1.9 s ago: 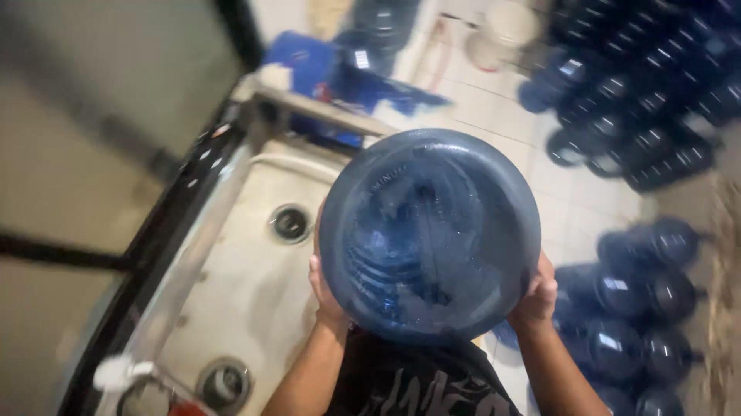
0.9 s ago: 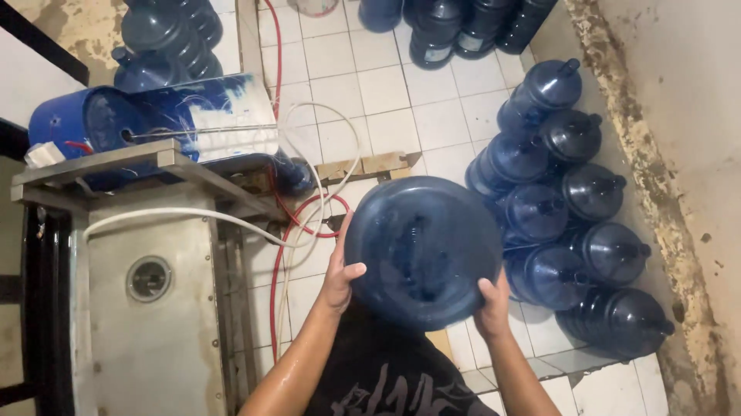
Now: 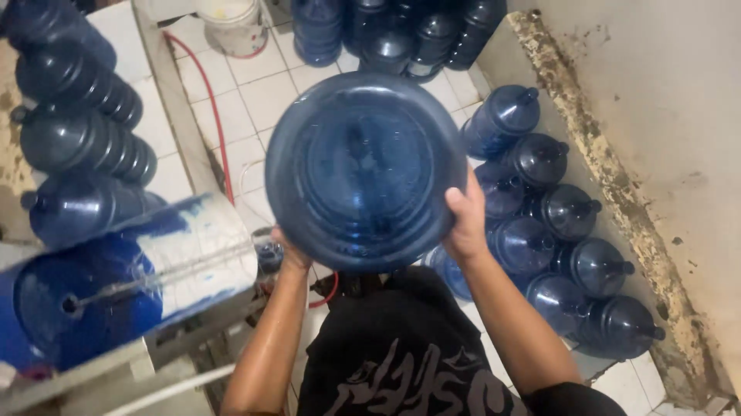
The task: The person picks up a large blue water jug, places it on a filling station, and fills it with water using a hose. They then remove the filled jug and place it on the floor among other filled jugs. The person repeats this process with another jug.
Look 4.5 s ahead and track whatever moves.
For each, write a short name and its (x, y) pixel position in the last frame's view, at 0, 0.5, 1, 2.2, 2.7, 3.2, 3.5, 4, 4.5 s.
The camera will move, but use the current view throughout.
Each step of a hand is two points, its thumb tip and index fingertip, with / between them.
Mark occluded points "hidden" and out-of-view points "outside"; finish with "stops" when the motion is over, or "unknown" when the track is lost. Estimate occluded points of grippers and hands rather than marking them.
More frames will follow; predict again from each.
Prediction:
dark blue water jug: (366, 171) (410, 185) (395, 111) outside outside outside outside hidden hidden
left hand: (281, 202)/(303, 167) (296, 140)/(327, 119) (326, 68)/(358, 57) outside (371, 89)/(369, 104) (373, 122)/(375, 138) (344, 128)/(345, 138) (292, 94)/(283, 97) (383, 253)/(379, 260)
right hand: (454, 189)/(446, 148) (444, 139)/(410, 143) (489, 74)/(462, 81) outside outside outside outside (323, 58)/(312, 52) (320, 216)/(316, 222)

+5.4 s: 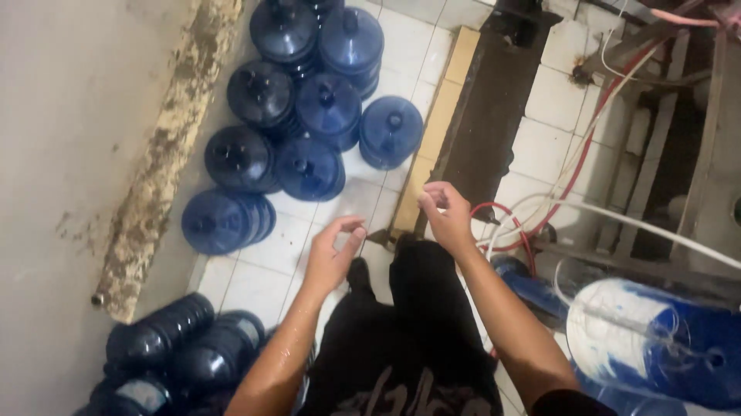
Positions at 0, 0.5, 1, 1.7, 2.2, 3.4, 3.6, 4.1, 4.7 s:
light blue water jug with label: (390, 132) (406, 159) (415, 163) outside outside outside outside hidden hidden
white water hose: (625, 220) (625, 220) (625, 220) (625, 220) (625, 220) (625, 220) (625, 220) (625, 220) outside
left hand: (361, 233)/(360, 223) (380, 205)/(381, 194) (378, 203)/(380, 199) (498, 176)/(492, 165) outside outside outside unknown
right hand: (422, 197)/(423, 191) (400, 173)/(409, 149) (414, 189)/(423, 168) outside outside outside outside unknown

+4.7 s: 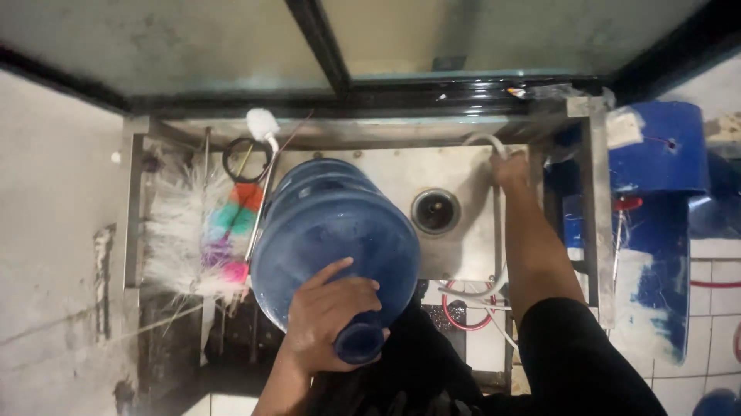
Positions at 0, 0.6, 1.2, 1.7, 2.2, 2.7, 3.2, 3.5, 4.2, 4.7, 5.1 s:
light blue water jug with label: (333, 245) (332, 279) (355, 362) outside outside outside outside outside outside outside outside
white water hose: (504, 248) (490, 289) outside outside outside outside outside outside outside outside outside
left hand: (386, 328)/(374, 306) (369, 346)/(368, 316) (375, 381)/(374, 369) outside outside outside outside (548, 409)/(559, 405) (491, 415)/(502, 402) outside outside/(524, 407)
right hand: (492, 148)/(512, 148) (488, 279)/(490, 261) outside outside outside outside outside outside outside outside outside

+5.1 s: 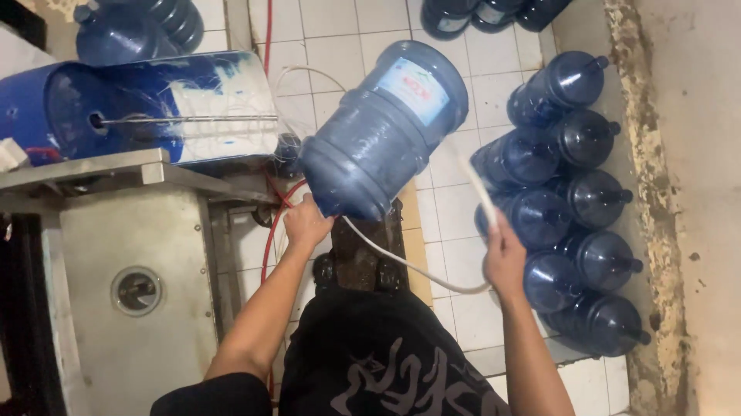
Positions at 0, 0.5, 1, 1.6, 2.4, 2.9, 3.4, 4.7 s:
light blue water jug with label: (382, 133) (386, 152) (374, 156) (349, 197) (316, 226) (237, 258) outside outside
white water hose: (494, 225) (434, 187) (427, 198) (539, 240) (530, 232) (417, 279) (318, 408) outside
left hand: (331, 216)/(312, 205) (315, 189)/(317, 175) (312, 189)/(305, 174) (270, 259)/(252, 240) (266, 333)/(246, 310) (299, 391)/(293, 368) outside outside
right hand: (488, 229)/(489, 211) (436, 188)/(431, 168) (433, 201)/(429, 180) (537, 242)/(531, 227) (528, 232)/(514, 220) (421, 285)/(408, 270) outside/(304, 395) outside

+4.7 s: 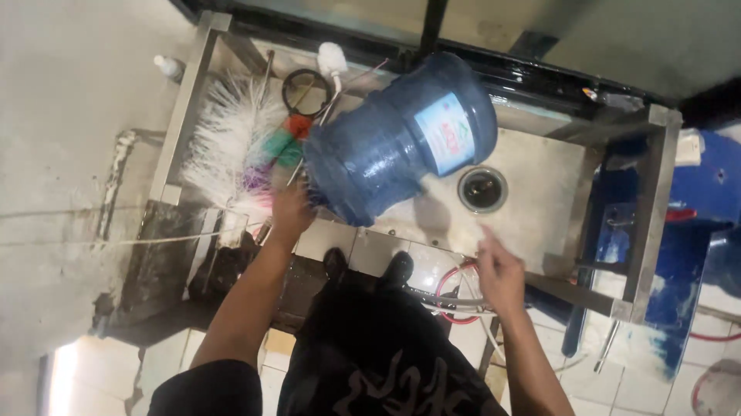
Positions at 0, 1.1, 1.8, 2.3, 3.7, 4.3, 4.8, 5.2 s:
light blue water jug with label: (397, 139) (412, 169) (400, 157) (396, 160) (419, 142) (407, 171) (396, 164) (404, 154)
white water hose: (479, 240) (457, 243) (453, 251) (481, 249) (545, 259) (553, 254) (456, 251) (459, 261)
left hand: (314, 208)/(299, 172) (357, 196)/(343, 163) (308, 206)/(304, 199) (301, 200)/(297, 184) (448, 169)/(439, 122) (405, 208)/(395, 175) (298, 174)/(298, 138) (306, 212)/(294, 207)
right hand: (480, 247)/(480, 226) (453, 245)/(454, 229) (458, 255)/(468, 238) (474, 254)/(483, 239) (550, 267)/(552, 255) (551, 261)/(551, 241) (460, 261)/(460, 240) (452, 269)/(452, 253)

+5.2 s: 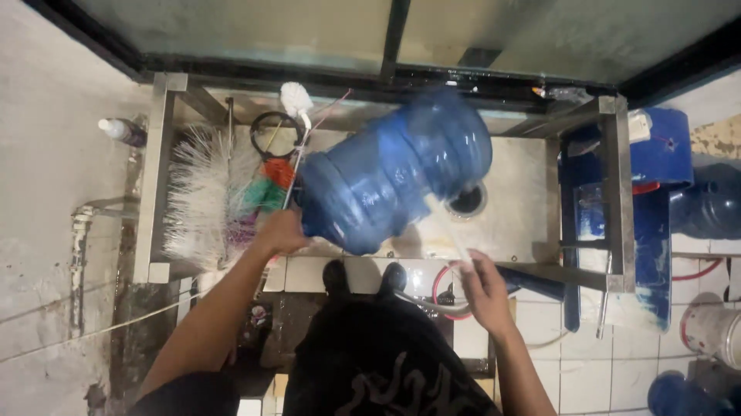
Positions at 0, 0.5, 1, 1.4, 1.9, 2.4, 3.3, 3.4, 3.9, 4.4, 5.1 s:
light blue water jug with label: (391, 170) (371, 142) (404, 156) (416, 170) (422, 173) (411, 174) (363, 194) (357, 198) (374, 224) (385, 208) (475, 308)
white water hose: (468, 261) (443, 323) (478, 351) (497, 332) (507, 337) (534, 315) (527, 240) (524, 236) (520, 230) (529, 218) (529, 218)
left hand: (307, 241)/(294, 239) (386, 252)/(393, 251) (448, 241)/(453, 243) (459, 245)/(464, 244) (464, 245)/(469, 244) (421, 265)/(424, 263) (325, 294)/(323, 298) (316, 297)/(314, 303) (351, 321)/(337, 320) (346, 303)/(334, 295) (422, 289)/(419, 271)
right hand: (464, 269)/(460, 255) (448, 331)/(450, 304) (487, 365)/(493, 339) (508, 355)/(511, 328) (525, 357)/(527, 329) (550, 331)/(546, 309) (544, 142)/(544, 139) (536, 142)/(538, 139) (504, 133)/(511, 128) (492, 204)/(495, 197) (541, 355)/(525, 343)

